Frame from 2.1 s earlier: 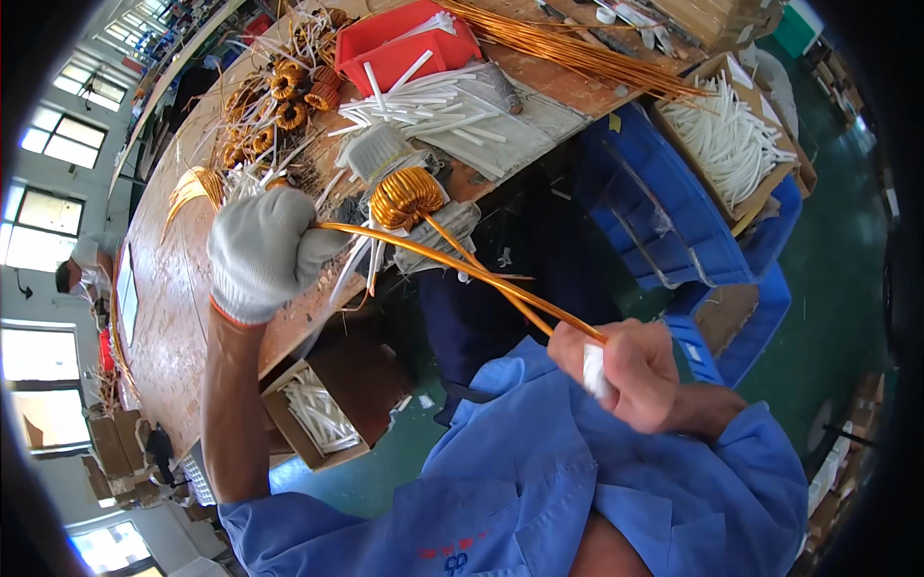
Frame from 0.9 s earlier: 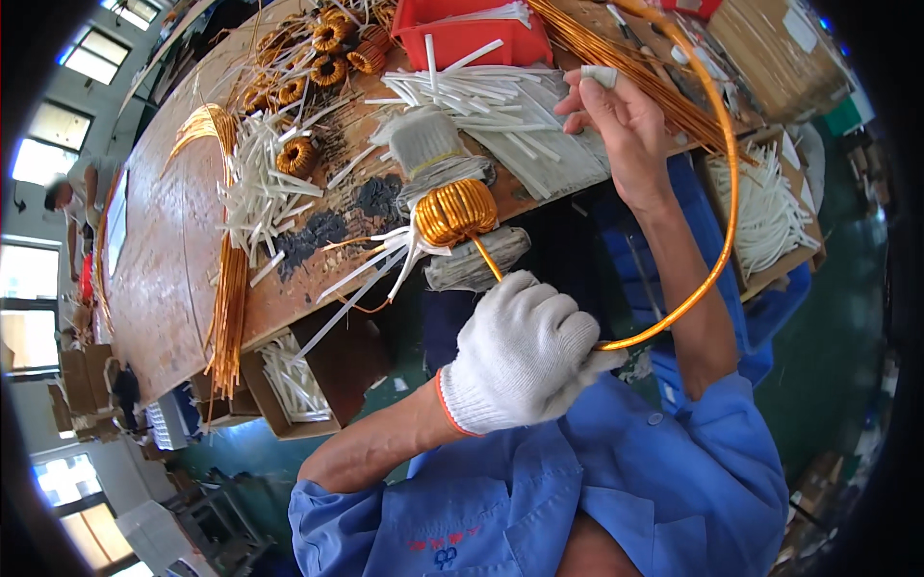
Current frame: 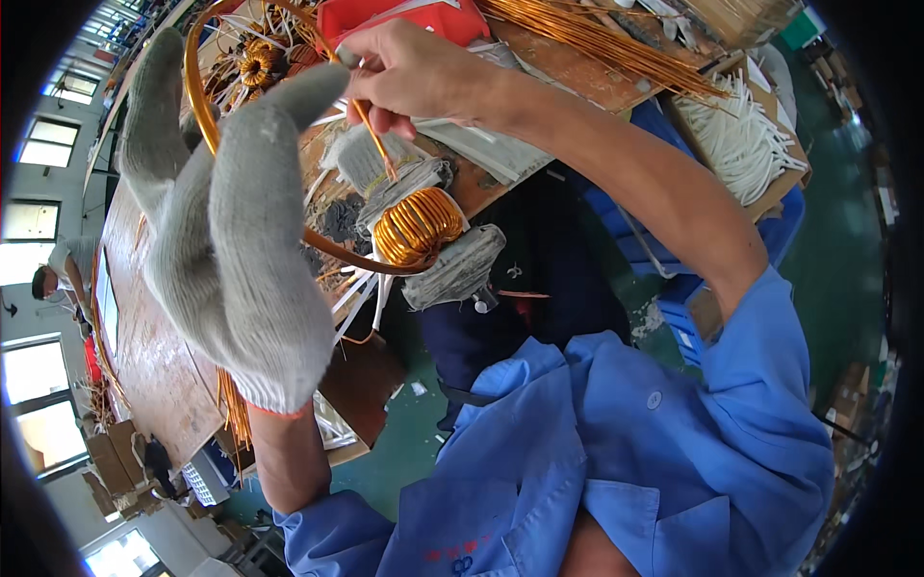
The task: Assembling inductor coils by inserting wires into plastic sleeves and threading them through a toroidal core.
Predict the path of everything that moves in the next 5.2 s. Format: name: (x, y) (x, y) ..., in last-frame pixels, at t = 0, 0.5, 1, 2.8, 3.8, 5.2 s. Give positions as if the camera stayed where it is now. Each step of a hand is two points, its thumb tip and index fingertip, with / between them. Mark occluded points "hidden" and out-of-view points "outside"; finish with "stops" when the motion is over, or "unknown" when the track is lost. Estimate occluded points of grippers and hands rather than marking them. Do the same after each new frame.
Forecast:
copper wire strand bundle: (202, 108) (310, 112) (267, 134) (640, 226) (629, 221) (561, 169)
left hand: (246, 147)/(303, 97) (213, 29)/(315, 20) (291, 57)/(396, 70) (81, 162)/(77, 155) (376, 140)/(357, 88) (361, 85)/(384, 135)
right hand: (326, 85)/(328, 90) (445, 129)/(453, 141) (460, 295)/(498, 257) (698, 88)/(697, 185) (701, 227)/(667, 348) outside/(550, 26)

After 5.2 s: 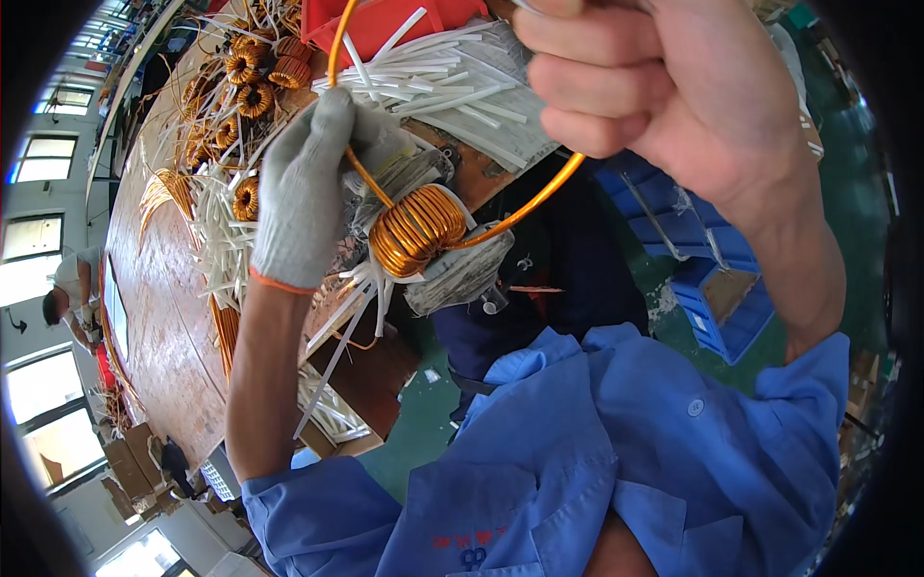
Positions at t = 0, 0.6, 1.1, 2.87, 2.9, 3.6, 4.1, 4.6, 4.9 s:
copper-wound toroidal coil: (417, 231) (417, 231) (417, 231) (405, 222) (408, 220) (397, 225) (427, 224) stops
copper wire strand bundle: (570, 166) (562, 132) (539, 121) (578, 266) (574, 278) (707, 240) (545, 88) (425, 178) (425, 154)
left hand: (333, 81)/(366, 133) (390, 109)/(402, 138) (395, 88)/(401, 120) (428, 218)/(390, 176) (428, 217)/(392, 176) (431, 248)/(359, 155) (474, 252)/(416, 152) (432, 101)/(399, 76) (430, 59)/(406, 39)
right hand: outside outside outside (602, 278)/(581, 357) (588, 285)/(572, 361) (793, 146)/(777, 97) (476, 22)/(448, 30) (349, 57)/(351, 85) (347, 56)/(352, 92)

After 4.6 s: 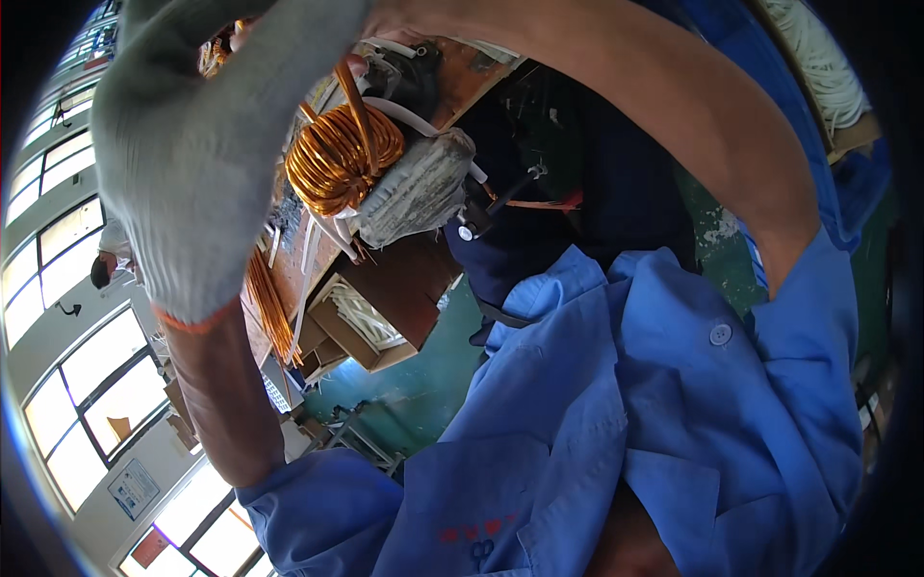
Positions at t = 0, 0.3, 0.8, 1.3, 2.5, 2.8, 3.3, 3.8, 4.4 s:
copper-wound toroidal coil: (344, 159) (344, 159) (344, 159) (344, 159) (339, 160) (363, 130) (342, 155) stops
copper wire strand bundle: (351, 94) (343, 67) (338, 10) (343, 6) (531, 282) (597, 256) (521, 179) (591, 193) (556, 167)
left hand: (297, 17)/(276, 2) outside outside/(242, 20) outside/(280, 21) (373, 133)/(340, 103) (402, 111)/(380, 46) (705, 245)/(729, 226) (715, 270)/(737, 261) (728, 258)/(723, 242)
right hand: (224, 9)/(256, 24) (219, 11)/(259, 30) (432, 109)/(424, 213) outside/(417, 96) (635, 236)/(636, 335) (741, 196)/(709, 309) (769, 257)/(795, 230) (775, 233)/(784, 234) (810, 58)/(803, 49)

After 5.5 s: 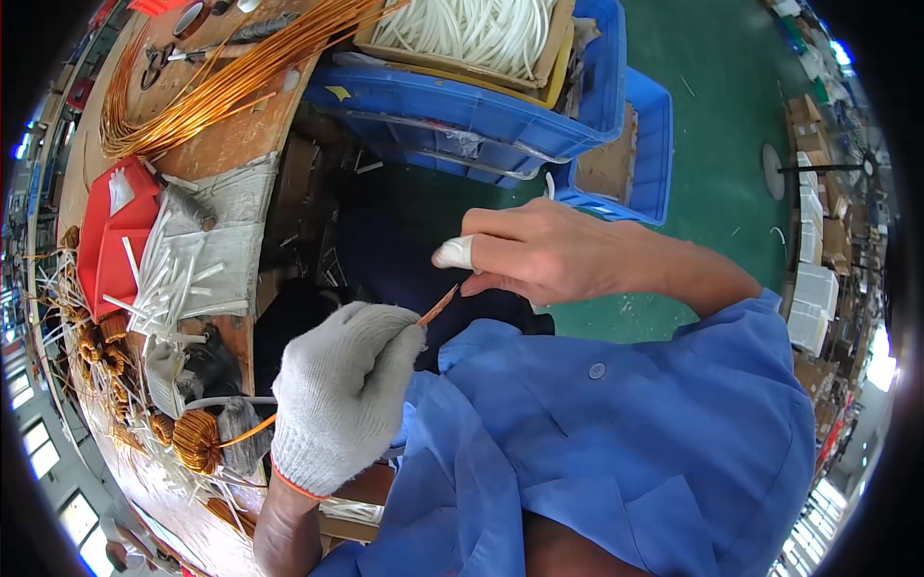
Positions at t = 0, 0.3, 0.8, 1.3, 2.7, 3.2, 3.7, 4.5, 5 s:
copper-wound toroidal coil: (198, 440) (198, 440) (198, 440) (198, 440) (198, 440) (205, 436) (204, 428) (204, 428) (213, 427)
copper wire strand bundle: (260, 427) (260, 425) (262, 424) (262, 422) (292, 418) hidden hidden (125, 231) (59, 309)
white plastic sleeve: (549, 185) (534, 170) (531, 149) (533, 194) (319, 412) (252, 448) (209, 413) (181, 327) (142, 348)
left hand: (406, 335)/(411, 323) (403, 338)/(408, 326) (407, 338)/(409, 328) (409, 338)/(408, 329) (300, 440)/(299, 431) (153, 432)/(184, 391) (222, 414)/(186, 397) (212, 418)/(181, 402) (215, 414)/(190, 409)
right hand: (471, 293)/(448, 263) (462, 299)/(440, 269) (465, 289)/(457, 278) (455, 318)/(454, 300) (344, 414)/(344, 404) (272, 461)/(285, 455) (202, 390)/(202, 373) (172, 248)/(184, 292) (90, 245)/(106, 270)

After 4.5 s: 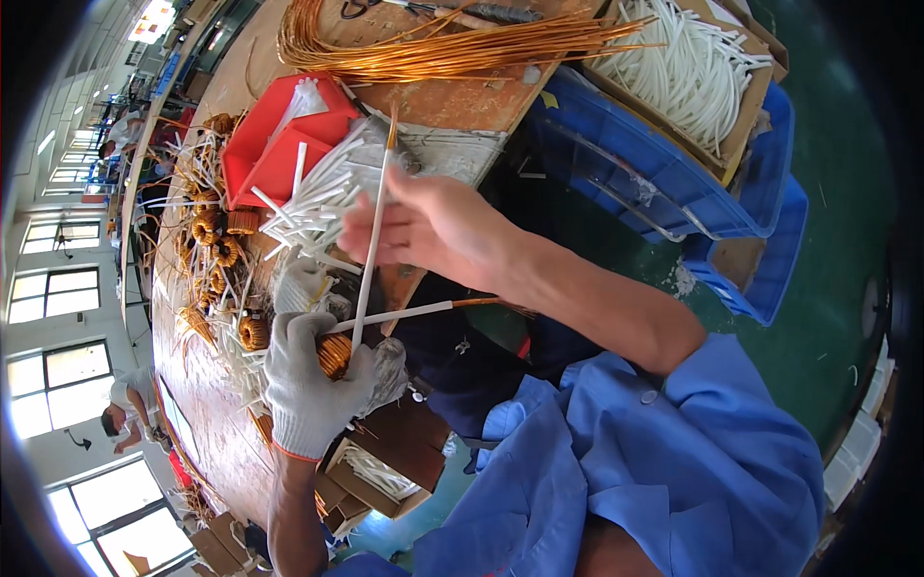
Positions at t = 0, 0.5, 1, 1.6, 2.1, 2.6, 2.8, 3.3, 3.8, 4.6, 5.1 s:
copper-wound toroidal coil: (333, 355) (337, 358) (342, 352) (336, 353) (332, 357) (339, 395) (339, 389) (342, 393) (337, 383) (328, 366) (331, 352)
copper wire strand bundle: (391, 134) (232, 172) (232, 172) (232, 172) (232, 172) (232, 172) (232, 172) (232, 172) (232, 172) (191, 221) (228, 250)
white plastic sleeve: (372, 252) (314, 254) (314, 254) (314, 254) (314, 254) (314, 254) (314, 254) (314, 254) (314, 254) (247, 255) (277, 276)
white cable tie: hidden hidden hidden hidden (306, 354) (299, 289) (334, 305) (318, 314) (355, 312) (378, 310) (356, 337)
left hand: (349, 349)/(325, 323) (355, 346)/(332, 333) (365, 340)/(336, 323) (357, 340)/(332, 327) (348, 340)/(332, 291) (346, 330)/(350, 309) (354, 315)/(346, 316) (351, 316)/(352, 316) (365, 314)/(348, 319) (321, 284)/(322, 282) (363, 346)/(334, 331)
right hand: (388, 174)/(385, 221) (270, 131)/(279, 163) (306, 110)/(310, 101) (358, 216)/(368, 210) (359, 295)/(356, 299) (351, 365)/(375, 349) (354, 287)/(364, 277) (343, 310)/(355, 295) (386, 311)/(389, 314) (393, 368)/(407, 405) (370, 330)/(402, 333)

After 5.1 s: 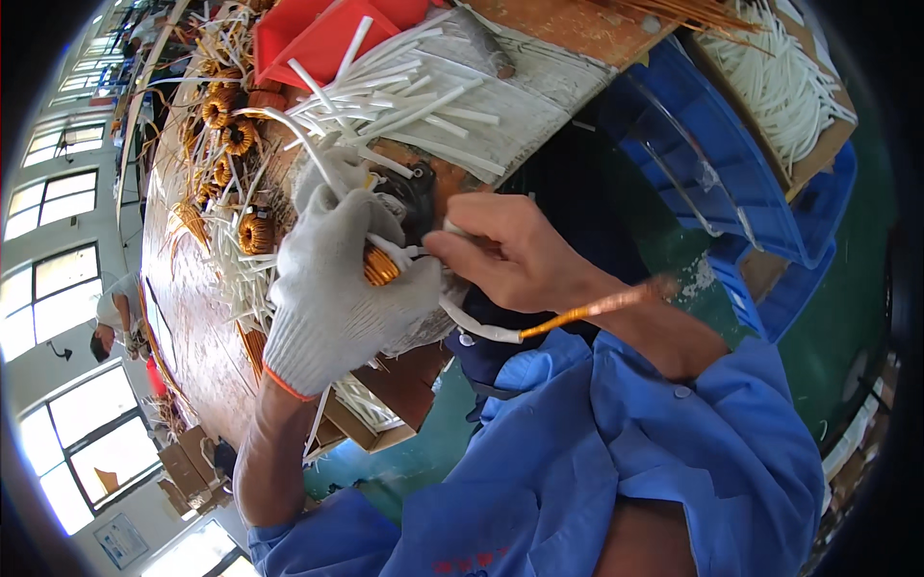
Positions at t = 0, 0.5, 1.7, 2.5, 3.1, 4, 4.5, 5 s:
copper-wound toroidal coil: (380, 267) hidden (805, 296) hidden hidden (741, 303) stops
white cable tie: (414, 251) (453, 194) hidden hidden hidden hidden hidden hidden
toroidal coil with black brackets: (257, 234) (257, 234) (261, 235) (266, 201) (336, 251) (361, 257) (351, 262) (335, 247)
metal vise handle: hidden (496, 299) (460, 337) (460, 337) (460, 337) (428, 356) (493, 299) (427, 379)
left hand: (413, 263)/(377, 238) (462, 241)/(405, 108) (269, 247)/(250, 234) (303, 217)/(252, 213) (350, 273)/(308, 202) (374, 291)/(346, 242) (364, 297)/(333, 248) (329, 294)/(332, 282)
right hand: (431, 245)/(468, 256) (507, 253)/(520, 282) (789, 287)/(785, 288) (270, 263)/(295, 196) (361, 271)/(310, 222) (471, 379)/(452, 354) (508, 297)/(482, 227) (404, 435)/(381, 419)

